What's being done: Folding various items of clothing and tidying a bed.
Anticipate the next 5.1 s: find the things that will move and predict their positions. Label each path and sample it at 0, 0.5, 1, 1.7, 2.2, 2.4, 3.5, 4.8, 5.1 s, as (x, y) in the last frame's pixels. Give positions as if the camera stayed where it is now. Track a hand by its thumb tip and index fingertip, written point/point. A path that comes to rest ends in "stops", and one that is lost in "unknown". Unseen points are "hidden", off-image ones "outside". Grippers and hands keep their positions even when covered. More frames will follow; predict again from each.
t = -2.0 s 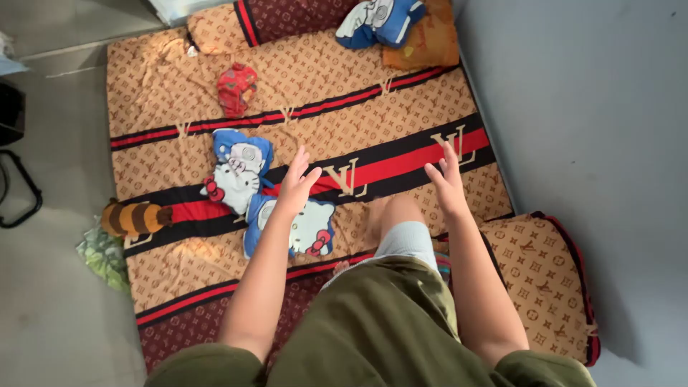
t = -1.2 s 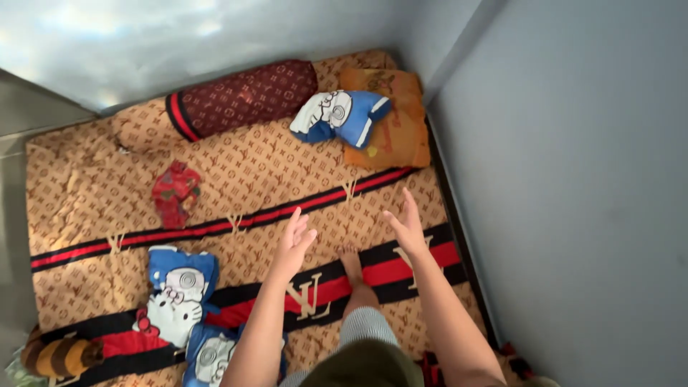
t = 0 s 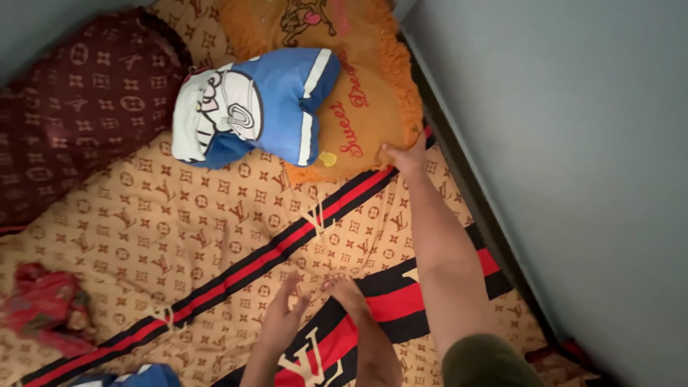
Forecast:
orange fuzzy-edged pillow: (344, 86) (355, 146) outside hidden outside outside outside outside outside
left hand: (308, 295)/(294, 274) (316, 356)/(304, 325) outside outside outside outside outside outside outside
right hand: (383, 145)/(416, 126) (348, 232)/(366, 223) outside unknown

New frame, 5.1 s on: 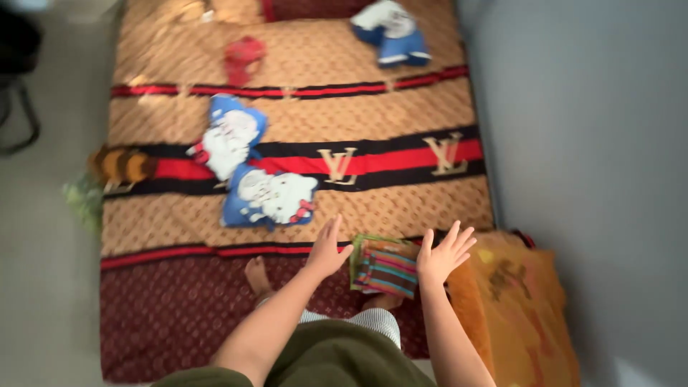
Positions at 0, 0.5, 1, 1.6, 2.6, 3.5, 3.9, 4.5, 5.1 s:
green floral cloth: (84, 201) (84, 201) (84, 201) (84, 201) (84, 201) (84, 195) (81, 192) outside outside
left hand: (351, 246)/(337, 213) (183, 237)/(155, 217) (79, 213)/(50, 204) outside (28, 192)/(23, 186) (65, 224)/(65, 219) (49, 245)/(53, 242) outside outside
right hand: (427, 230)/(459, 220) (238, 186)/(261, 162) (107, 176)/(120, 142) (22, 129)/(19, 102) (56, 176)/(59, 160) (108, 201)/(123, 186) (111, 195)/(116, 195) outside outside

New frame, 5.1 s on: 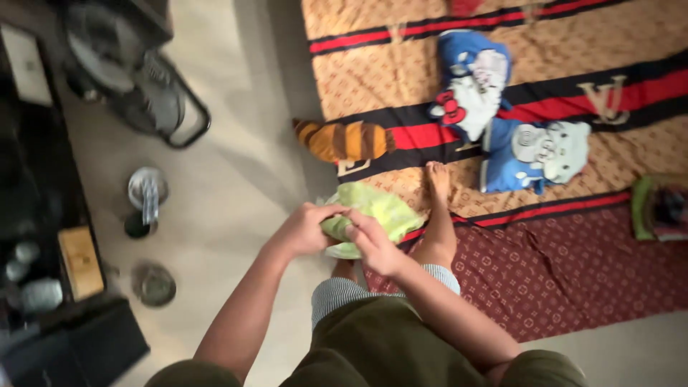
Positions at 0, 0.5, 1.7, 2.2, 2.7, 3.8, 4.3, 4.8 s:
green floral cloth: (368, 215) (356, 234) (473, 249) (570, 332) (566, 333) (545, 336) (567, 358) (574, 354)
left hand: (345, 236)/(347, 211) (361, 228)/(361, 225) (499, 177)/(508, 174) (588, 292)/(604, 299) (525, 249)/(534, 240) (363, 193)/(360, 185) (388, 239)/(374, 240) (478, 308)/(481, 306)
right hand: (348, 229)/(337, 228) (389, 253)/(387, 235) (580, 331)/(585, 319) outside outside outside outside outside

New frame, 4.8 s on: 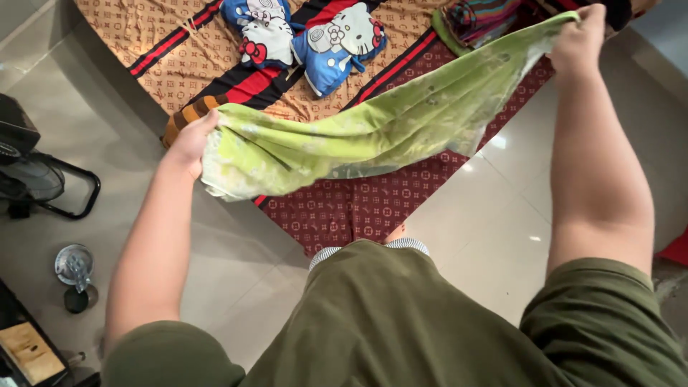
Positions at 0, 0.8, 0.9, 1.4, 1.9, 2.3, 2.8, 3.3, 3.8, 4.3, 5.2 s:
green floral cloth: (376, 129) (379, 138) (377, 138) (376, 139) (366, 158) (359, 174) (355, 179) (355, 176) (356, 177) (362, 188) (392, 190)
left hand: (215, 110)/(234, 115) (247, 139)/(253, 139) (240, 144)/(243, 144) (282, 138)/(284, 137) (346, 136)/(345, 132) (344, 146)/(346, 142) (348, 154)/(349, 152) (346, 149)/(347, 150) (349, 150)/(357, 152) (371, 193)/(372, 179) (362, 221)/(352, 199)
right hand: (575, 21)/(577, 10) (558, 29)/(559, 20) (562, 28)/(563, 20) (483, 73)/(488, 56) (374, 130)/(373, 116) (360, 158)/(354, 135) (358, 180)/(355, 152) (368, 161)/(367, 161) (370, 165)/(365, 123) (392, 187)/(355, 167) (465, 154)/(435, 140)

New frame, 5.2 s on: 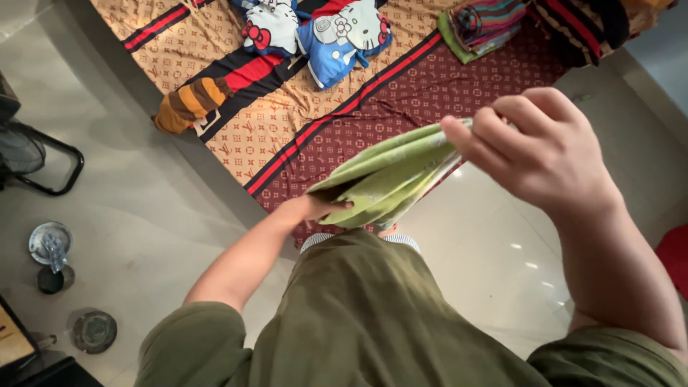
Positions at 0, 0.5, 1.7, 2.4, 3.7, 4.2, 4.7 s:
green floral cloth: (389, 177) (382, 147) (374, 126) (398, 114) hidden (333, 107) (345, 170)
left hand: (355, 209)/(345, 188) (266, 204)/(254, 176) (232, 133)/(226, 141) (241, 111)/(242, 116) unknown
right hand: (471, 136)/(443, 118) (532, 76)/(515, 67) (568, 49)/(557, 47) (608, 51)/(598, 50) unknown

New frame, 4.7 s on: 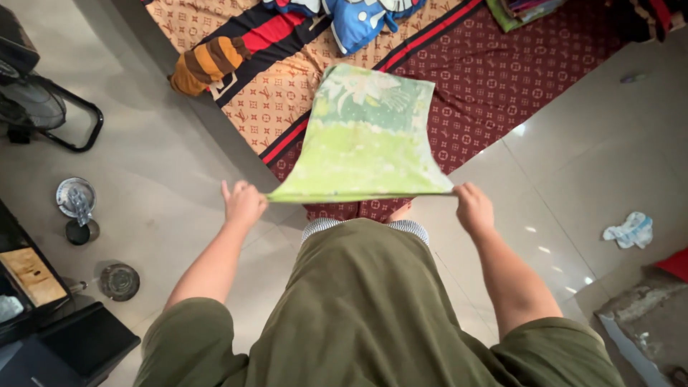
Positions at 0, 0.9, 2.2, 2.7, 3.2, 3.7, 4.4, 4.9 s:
green floral cloth: (368, 138) (376, 115) (368, 118) (367, 125) (371, 116) (371, 100) stops
left hand: (265, 203)/(264, 202) (276, 144)/(274, 147) (316, 78)/(313, 74) (319, 151)/(304, 148) (308, 144)/(309, 149) (307, 91)/(309, 95) (310, 77)/(314, 80) (363, 106)/(357, 87)
right hand: (461, 193)/(455, 190) (461, 157)/(459, 154) (439, 101)/(445, 97) (413, 168)/(425, 174) (422, 152)/(432, 153) (433, 111)/(435, 114) (432, 98)/(435, 99) (417, 116)/(440, 129)

